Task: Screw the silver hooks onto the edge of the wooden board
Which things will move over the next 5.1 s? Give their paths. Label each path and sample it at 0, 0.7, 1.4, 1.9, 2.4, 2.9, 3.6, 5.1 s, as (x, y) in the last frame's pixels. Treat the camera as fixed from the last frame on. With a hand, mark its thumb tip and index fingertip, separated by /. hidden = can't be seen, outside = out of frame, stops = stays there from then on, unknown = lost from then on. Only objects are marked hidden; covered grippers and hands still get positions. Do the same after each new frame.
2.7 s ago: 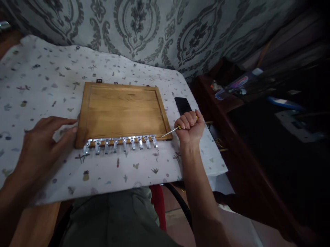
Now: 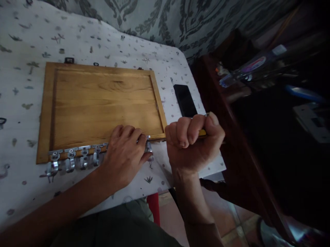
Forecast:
yellow-handled screwdriver: (183, 136) (175, 137) (169, 141) (166, 144) (164, 148) (166, 145) (172, 158) (148, 157)
left hand: (148, 150)/(144, 142) (149, 151)/(143, 142) (148, 151)/(143, 142) (149, 151)/(143, 143) (149, 151)/(143, 141) (148, 150)/(142, 142) (139, 154)/(131, 145) (139, 151)/(133, 145)
right hand: (210, 108)/(197, 145) (198, 117)/(171, 130) (207, 108)/(172, 147) (206, 114)/(172, 154) (192, 116)/(164, 152) (212, 106)/(172, 148) (219, 119)/(175, 162) (174, 127)/(148, 165)

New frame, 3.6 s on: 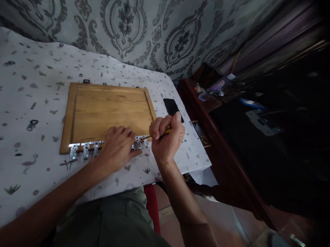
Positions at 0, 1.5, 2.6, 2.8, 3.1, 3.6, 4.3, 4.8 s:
yellow-handled screwdriver: (161, 132) (150, 135) (166, 139) (155, 137) (152, 135) (147, 134) (160, 148) (156, 138)
left hand: (140, 149)/(133, 142) (139, 147)/(134, 143) (130, 151)/(127, 142) (131, 150)/(127, 143) (131, 147)/(128, 144) (131, 150)/(128, 142) (81, 148)/(86, 143) (70, 162)/(71, 146)
right hand: (178, 108)/(163, 138) (160, 114)/(147, 141) (181, 116)/(166, 145) (168, 112)/(156, 142) (167, 108)/(152, 138) (158, 110)/(145, 136) (172, 125)/(161, 159) (158, 111)/(147, 144)

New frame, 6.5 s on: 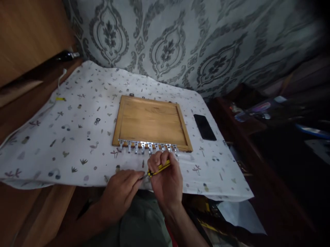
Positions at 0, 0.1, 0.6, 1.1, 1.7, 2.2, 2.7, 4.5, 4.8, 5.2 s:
yellow-handled screwdriver: (155, 171) (156, 177) (144, 121) (154, 104) stops
black smartphone: (205, 127) (205, 127) (205, 127) (205, 127) (205, 127) (204, 126) hidden (154, 168) (161, 144) (164, 124)
left hand: (139, 181)/(145, 178) (141, 185)/(147, 188) (132, 123)/(133, 125) (128, 105)/(125, 103) (124, 109)/(120, 109) (125, 107)/(120, 107) (142, 156)/(147, 149) (146, 147)/(152, 143) (144, 115)/(147, 110) (150, 136)/(158, 117)
right hand: (170, 151)/(165, 167) (169, 156)/(163, 169) (196, 184)/(181, 183) (187, 154)/(192, 143) (182, 151)/(188, 140) (202, 132)/(213, 127) unknown

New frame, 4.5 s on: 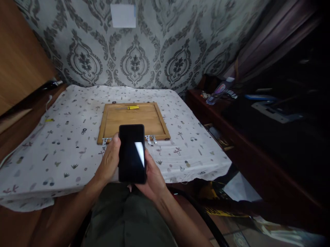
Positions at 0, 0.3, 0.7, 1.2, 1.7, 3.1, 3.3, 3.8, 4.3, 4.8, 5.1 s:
black smartphone: (132, 153) (136, 130) (136, 114) (139, 115) (139, 116) (141, 119) (138, 120) (136, 122) stops
left hand: (115, 133)/(126, 133) (108, 110)/(116, 109) (120, 127)/(122, 111) (127, 135)/(131, 119) (133, 147)/(138, 128) (131, 139)/(138, 124) (132, 137)/(137, 120) (127, 133)/(130, 118) (126, 133)/(129, 119) (126, 133)/(131, 120) (127, 134)/(132, 121)
right hand: (141, 146)/(129, 148) (143, 123)/(128, 127) (143, 109)/(130, 111) (146, 111)/(134, 114) (146, 114)/(135, 116) (147, 116)/(140, 116) (144, 118)/(139, 118) (142, 118)/(135, 120) (141, 118)/(132, 118) stops

